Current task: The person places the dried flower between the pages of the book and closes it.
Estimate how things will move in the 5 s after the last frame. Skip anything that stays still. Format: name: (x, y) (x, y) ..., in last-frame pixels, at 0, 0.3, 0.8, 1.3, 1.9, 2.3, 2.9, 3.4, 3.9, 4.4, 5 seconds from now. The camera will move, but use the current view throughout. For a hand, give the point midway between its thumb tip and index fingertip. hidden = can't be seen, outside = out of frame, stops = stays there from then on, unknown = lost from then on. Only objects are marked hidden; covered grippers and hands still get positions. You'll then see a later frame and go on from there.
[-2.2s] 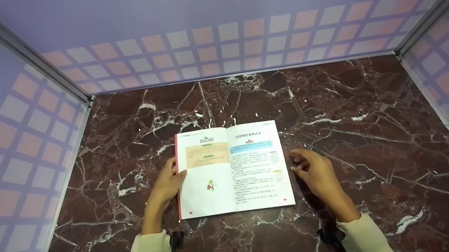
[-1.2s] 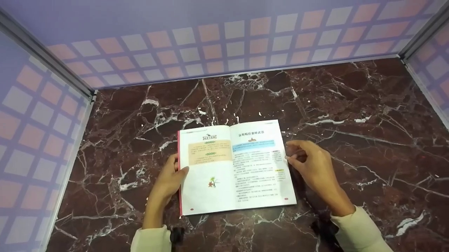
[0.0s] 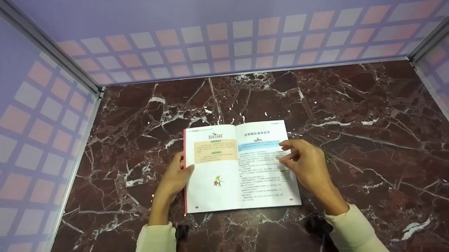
small pale pink dried flower: (279, 157) (276, 158) (272, 159) (269, 161) (267, 162) (266, 163) stops
right hand: (278, 150) (275, 151) (271, 151) (268, 153) (265, 154) (263, 155) (263, 156) (263, 157) (263, 157) (264, 156) (280, 148)

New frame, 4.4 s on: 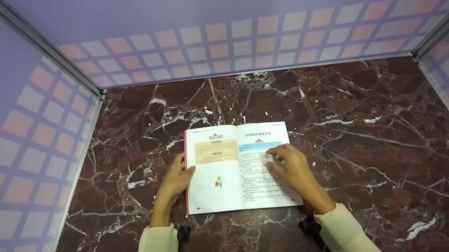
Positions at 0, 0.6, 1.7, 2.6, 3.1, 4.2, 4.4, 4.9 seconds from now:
right hand: (265, 156) (281, 148) (279, 149) (285, 138) (257, 154) (226, 181) stops

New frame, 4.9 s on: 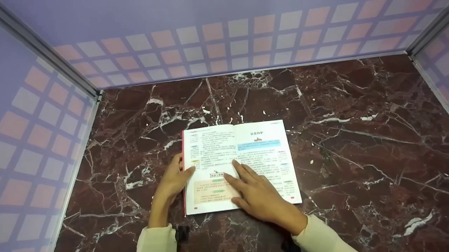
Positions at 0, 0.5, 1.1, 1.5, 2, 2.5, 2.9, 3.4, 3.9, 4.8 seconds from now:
right hand: (224, 183) (237, 168) (263, 150) (271, 147) (283, 143) (294, 140) (300, 139) (306, 139) (310, 138) (314, 140)

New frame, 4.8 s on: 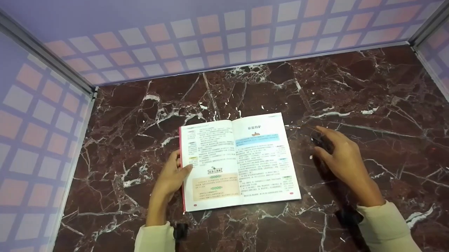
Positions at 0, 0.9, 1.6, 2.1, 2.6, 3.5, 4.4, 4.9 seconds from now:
green dried leafy sprig: (324, 147) (324, 147) (324, 147) (322, 146) (322, 146) (315, 148) (304, 149) (298, 148)
right hand: (313, 135) (316, 137) (321, 141) (321, 139) (321, 139) (316, 136) (304, 136) (298, 135)

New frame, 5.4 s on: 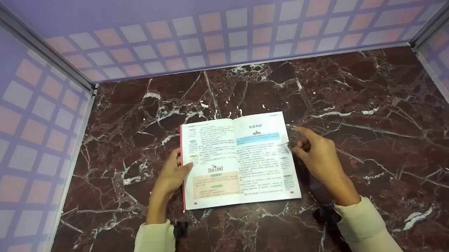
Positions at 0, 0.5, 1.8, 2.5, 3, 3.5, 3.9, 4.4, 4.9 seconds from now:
green dried leafy sprig: (291, 146) (284, 147) (272, 148) (266, 149) (262, 150) (261, 151) (262, 152) (261, 154) (264, 156)
right hand: (292, 135) (285, 136) (273, 137) (266, 139) (262, 142) (261, 142) (262, 143) (265, 141) (275, 139)

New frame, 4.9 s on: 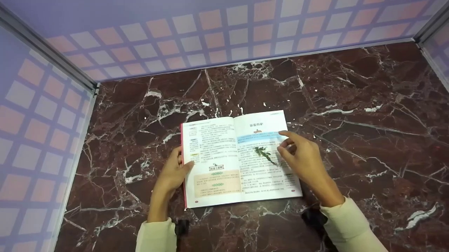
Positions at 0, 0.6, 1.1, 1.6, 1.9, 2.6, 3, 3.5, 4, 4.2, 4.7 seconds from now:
paperback book with red-trimmed cover: (239, 158) (239, 158) (239, 157) (243, 156) (251, 154) (265, 154) (263, 152) (262, 152) (262, 154) stops
left hand: (188, 151) (188, 149) (188, 142) (203, 132) (221, 127) (256, 120) (273, 123) (284, 130) (285, 133) (285, 135) (287, 138)
right hand: (276, 137) (300, 134) (308, 142) stops

